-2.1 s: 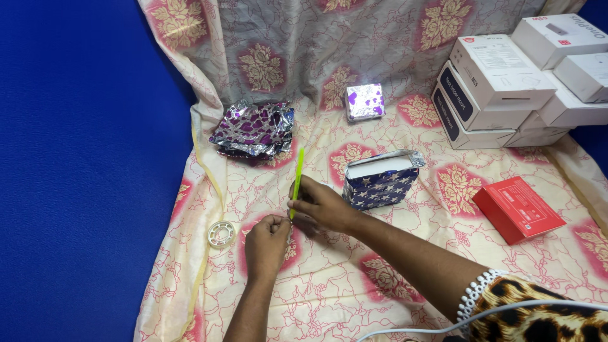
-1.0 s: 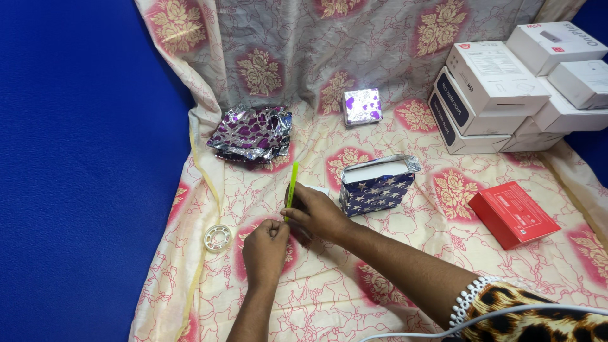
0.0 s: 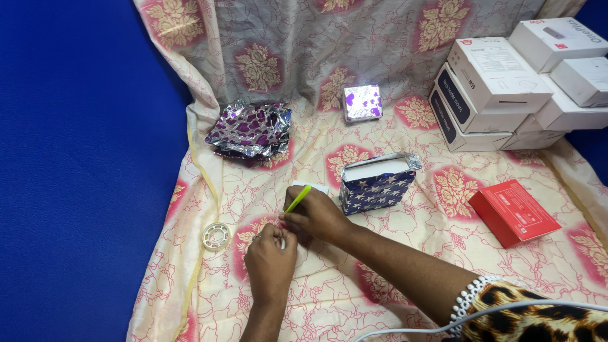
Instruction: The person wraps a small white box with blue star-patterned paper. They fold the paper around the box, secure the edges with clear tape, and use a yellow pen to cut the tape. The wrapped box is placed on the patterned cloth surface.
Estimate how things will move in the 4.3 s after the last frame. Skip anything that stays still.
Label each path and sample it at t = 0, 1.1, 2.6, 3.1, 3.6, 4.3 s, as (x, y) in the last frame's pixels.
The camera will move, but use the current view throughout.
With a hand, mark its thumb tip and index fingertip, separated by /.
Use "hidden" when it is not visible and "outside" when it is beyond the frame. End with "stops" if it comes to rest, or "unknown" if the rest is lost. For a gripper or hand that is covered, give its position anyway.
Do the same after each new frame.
yellow pen: (297, 199) (343, 246) stops
clear tape roll: (280, 243) (303, 236) (300, 243) stops
left hand: (285, 231)/(279, 240) (304, 230)/(304, 221) (306, 223)/(298, 220) (305, 227)/(296, 226) (290, 226)/(291, 221) (285, 215)/(293, 221)
right hand: (283, 219)/(293, 210) (363, 261)/(361, 248) (307, 206)/(309, 201) stops

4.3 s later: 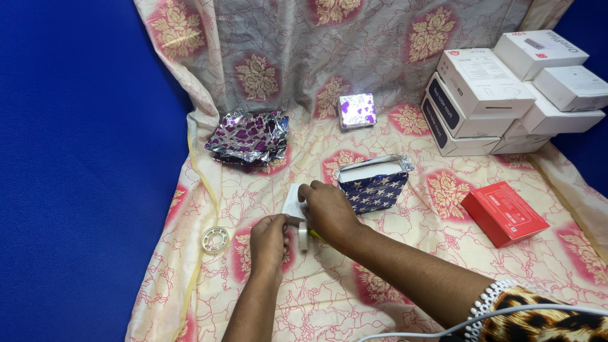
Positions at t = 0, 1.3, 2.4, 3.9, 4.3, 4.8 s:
small white box with printed text: (295, 202) (331, 207) (290, 203) stops
box in blue star-patterned paper: (373, 185) (373, 185) (373, 185) (361, 197) stops
left hand: (283, 216)/(291, 222) (326, 209)/(329, 212) (324, 210)/(322, 213) (350, 209)/(313, 176) (363, 203)/(320, 153) (361, 195)/(314, 159)
right hand: (305, 209)/(304, 200) (334, 233)/(330, 220) (335, 233)/(330, 217) (399, 205)/(421, 174) (381, 202)/(422, 148) (374, 197)/(411, 157)

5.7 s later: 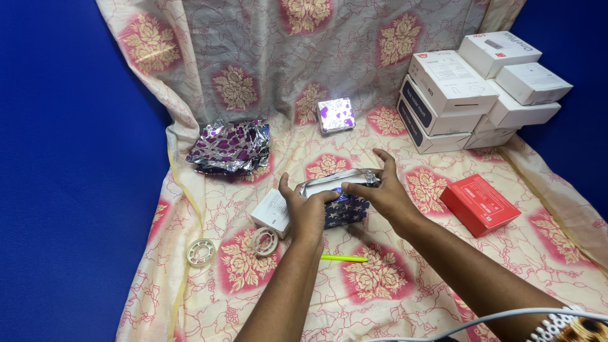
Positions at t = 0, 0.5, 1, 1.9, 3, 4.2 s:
left hand: (336, 195)/(286, 174) (336, 193)/(286, 173) (333, 195)/(286, 172) (331, 196)/(285, 172) (339, 198)/(290, 168) (335, 193)/(297, 164)
right hand: (348, 185)/(379, 152) (356, 188)/(350, 184) (344, 195)/(336, 189) (340, 202)/(338, 193) (339, 185)/(338, 177) (353, 230)/(339, 179)

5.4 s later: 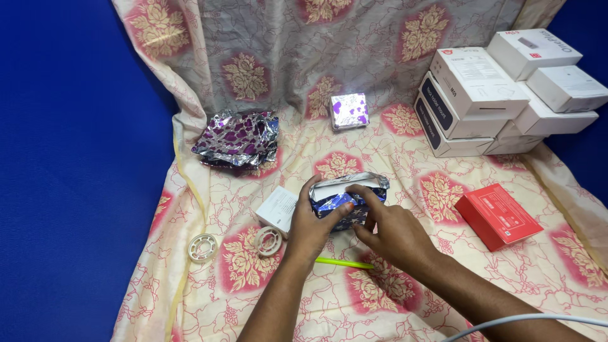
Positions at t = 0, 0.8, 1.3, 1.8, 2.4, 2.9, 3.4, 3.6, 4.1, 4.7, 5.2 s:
yellow pen: (341, 263) (341, 263) (341, 263) (341, 263) (323, 265) (291, 219) (288, 208) (294, 210) (288, 208) (281, 218) (278, 221)
clear tape roll: (268, 241) (268, 241) (268, 241) (268, 241) (262, 244) (263, 246) (259, 252) (261, 254) (253, 270) (256, 270) (253, 265)
left hand: (351, 207)/(322, 177) (341, 215)/(292, 183) (324, 219)/(298, 185) (320, 228)/(298, 194) (272, 243)/(254, 231) (269, 246)/(265, 233) (267, 249)/(262, 241) (268, 247)/(268, 242) (255, 255)/(254, 260) (261, 254)/(262, 259) (264, 254)/(265, 257)
right hand: (357, 230)/(351, 186) (359, 214)/(363, 183) (365, 204)/(376, 178) (330, 237)/(327, 217) (347, 272)/(337, 263) (284, 239)/(289, 231) (273, 230)/(280, 212) (276, 231)/(281, 216) (278, 225)/(277, 218) (271, 236)/(276, 224) (271, 245)/(274, 233)

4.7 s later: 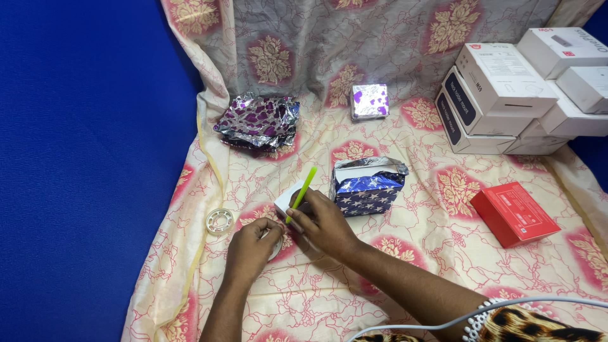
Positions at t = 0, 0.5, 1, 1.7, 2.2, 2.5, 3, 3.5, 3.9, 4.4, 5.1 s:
yellow pen: (301, 195) (298, 197) (300, 196) (315, 217) (358, 252) (366, 254) (381, 257) stops
clear tape roll: (273, 243) (270, 239) (253, 245) (271, 232) (277, 229) (277, 226) (273, 226) (272, 226) (274, 223) hidden hidden
small white box with printed text: (289, 201) (289, 201) (290, 198) (303, 212) (302, 211) (302, 211) (299, 226) (296, 221) (294, 218) (299, 211) (296, 209)
left hand: (279, 228)/(279, 234) (281, 229)/(282, 232) (256, 229)/(262, 232) (282, 220)/(282, 226) (288, 219)/(288, 222) (289, 221)/(290, 219) (286, 220)/(283, 213) (281, 225)/(265, 215) (282, 224)/(280, 209) (284, 224)/(287, 202) (308, 237)/(276, 204)
right hand: (290, 211)/(296, 201) (290, 219)/(293, 209) (287, 215)/(289, 208) (316, 239)/(326, 232) (372, 263)/(371, 248) (302, 223)/(301, 204) (291, 205)/(294, 194) (291, 202)/(294, 191) (299, 200)/(301, 190) (305, 225)/(307, 209) (306, 222)/(309, 215)

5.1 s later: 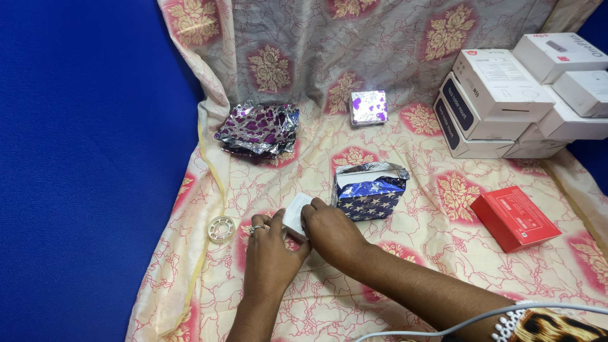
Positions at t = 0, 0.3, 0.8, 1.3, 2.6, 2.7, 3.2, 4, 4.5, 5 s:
left hand: (310, 243)/(279, 210) (317, 246)/(283, 202) (296, 236)/(276, 200) (298, 228)/(268, 197) (368, 225)/(335, 187) (367, 225)/(333, 186) (364, 226)/(334, 187) (359, 220)/(327, 180) (359, 224)/(337, 188) (355, 227)/(337, 191)
right hand: (308, 228)/(311, 220) (311, 229)/(312, 224) (294, 230)/(305, 216) (296, 227)/(302, 222) (356, 200)/(364, 164) (355, 201)/(363, 165) (357, 199)/(366, 165) (370, 192)/(382, 159) (360, 199)/(367, 167) (344, 190)/(369, 161)

